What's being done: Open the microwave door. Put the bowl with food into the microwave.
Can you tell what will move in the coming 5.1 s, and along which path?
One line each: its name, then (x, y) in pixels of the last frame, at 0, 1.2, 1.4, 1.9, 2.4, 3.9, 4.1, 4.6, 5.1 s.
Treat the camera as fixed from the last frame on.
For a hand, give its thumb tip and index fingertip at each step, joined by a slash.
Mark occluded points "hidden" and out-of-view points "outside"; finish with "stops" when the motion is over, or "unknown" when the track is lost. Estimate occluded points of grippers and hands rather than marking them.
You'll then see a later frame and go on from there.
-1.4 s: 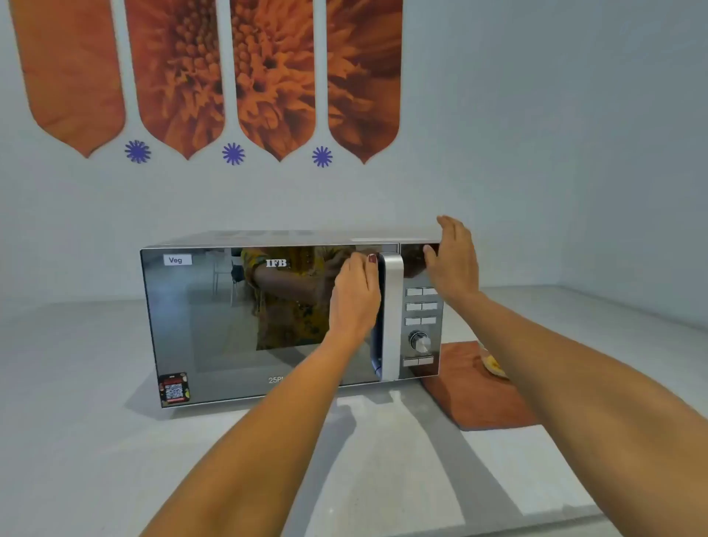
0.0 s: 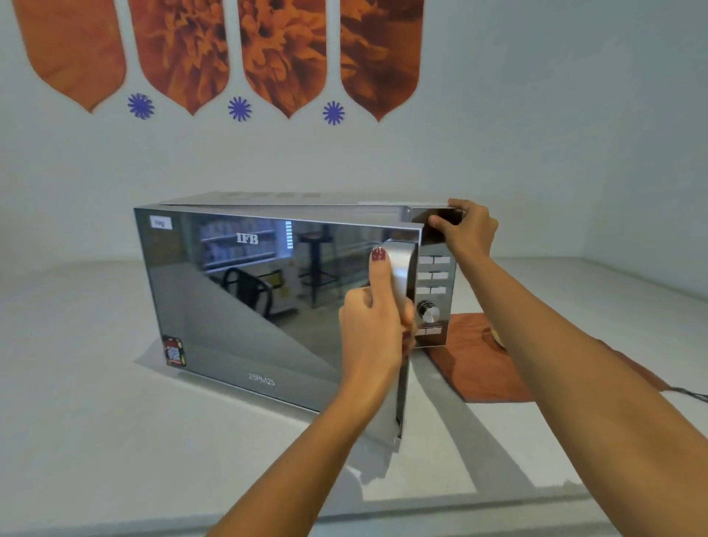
mirrored microwave door: (271, 310) (114, 390) (86, 378) (75, 377) (84, 351) stops
glass bowl with yellow food: (498, 335) (498, 335) (498, 335) (498, 335) (498, 335) (498, 335) (498, 335) (519, 324) (523, 324)
left hand: (386, 251)/(409, 323) outside unknown
right hand: (432, 217)/(452, 202) outside outside outside outside (546, 331)/(552, 306) (525, 342)/(556, 312) (522, 359)/(535, 317) (523, 356)/(542, 316)

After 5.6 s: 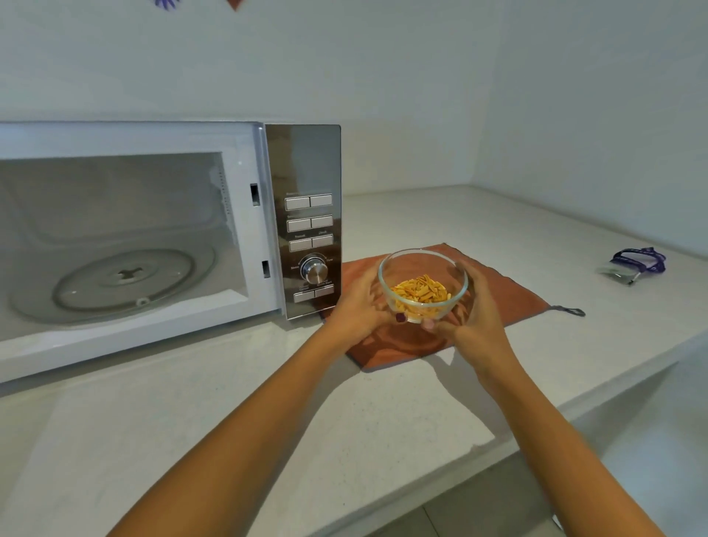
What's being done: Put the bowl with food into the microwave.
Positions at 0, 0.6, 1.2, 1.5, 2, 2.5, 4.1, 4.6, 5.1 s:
glass bowl with yellow food: (421, 287) (252, 317) (106, 272) (107, 256) (113, 253) stops
left hand: (403, 326)/(393, 265) (242, 363)/(225, 284) (100, 317)/(78, 256) (101, 285)/(77, 236) (103, 281)/(83, 238) (103, 281)/(85, 241) (6, 232)/(77, 237) outside/(25, 244) outside/(29, 242)
right hand: (416, 330)/(449, 261) (260, 370)/(290, 276) (122, 309)/(149, 238) (128, 284)/(141, 226) (130, 272)/(149, 226) (128, 273)/(149, 227) (164, 206)/(153, 226) (172, 203)/(173, 210) (169, 219)/(146, 221)

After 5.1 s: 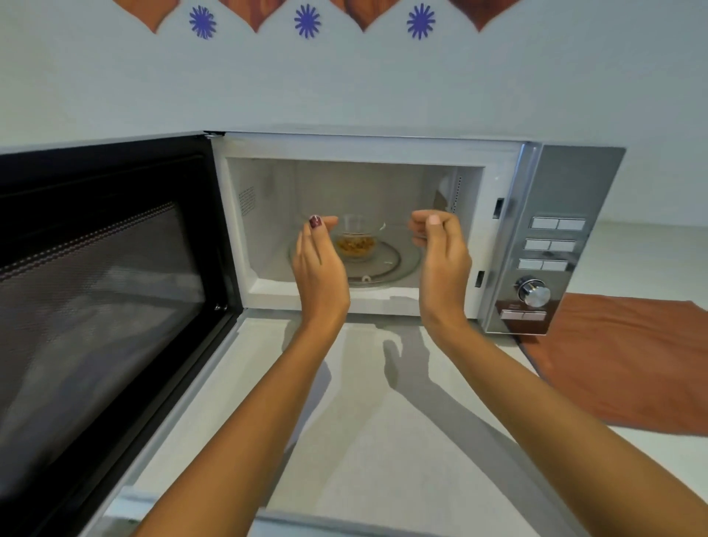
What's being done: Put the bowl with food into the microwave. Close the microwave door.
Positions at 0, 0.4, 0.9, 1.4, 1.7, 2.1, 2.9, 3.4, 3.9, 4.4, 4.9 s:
mirrored microwave door: (100, 316) (100, 316) (100, 316) outside outside outside (292, 403) (349, 298) (346, 260) (342, 243) (340, 239)
left hand: (312, 223)/(339, 221) (308, 238)/(336, 229) outside unknown
right hand: (436, 220)/(415, 219) (432, 229)/(416, 218) (77, 285)/(39, 207) outside outside outside outside/(675, 329) (601, 334)/(564, 279) (538, 263)/(508, 249) (526, 230)/(493, 257) (522, 226)/(493, 253)

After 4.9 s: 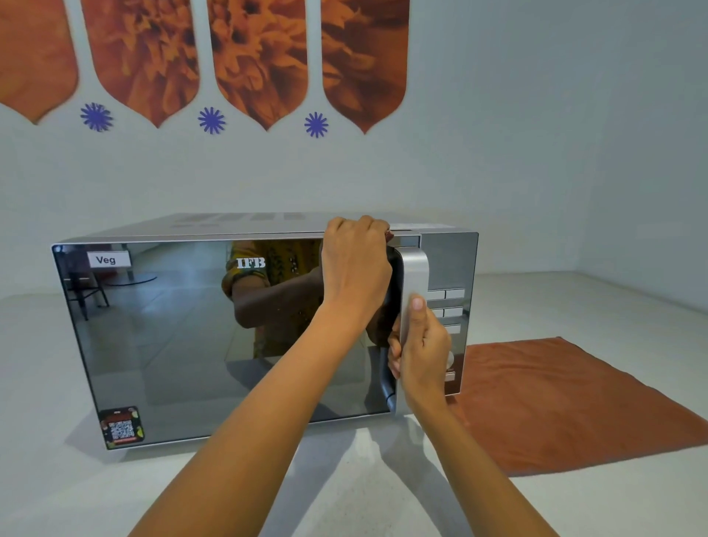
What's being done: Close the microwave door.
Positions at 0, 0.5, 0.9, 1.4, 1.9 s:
left hand: (373, 237)/(381, 224) (376, 228)/(383, 223) (370, 229)/(383, 221) (372, 228)/(375, 199) (374, 236)/(378, 205)

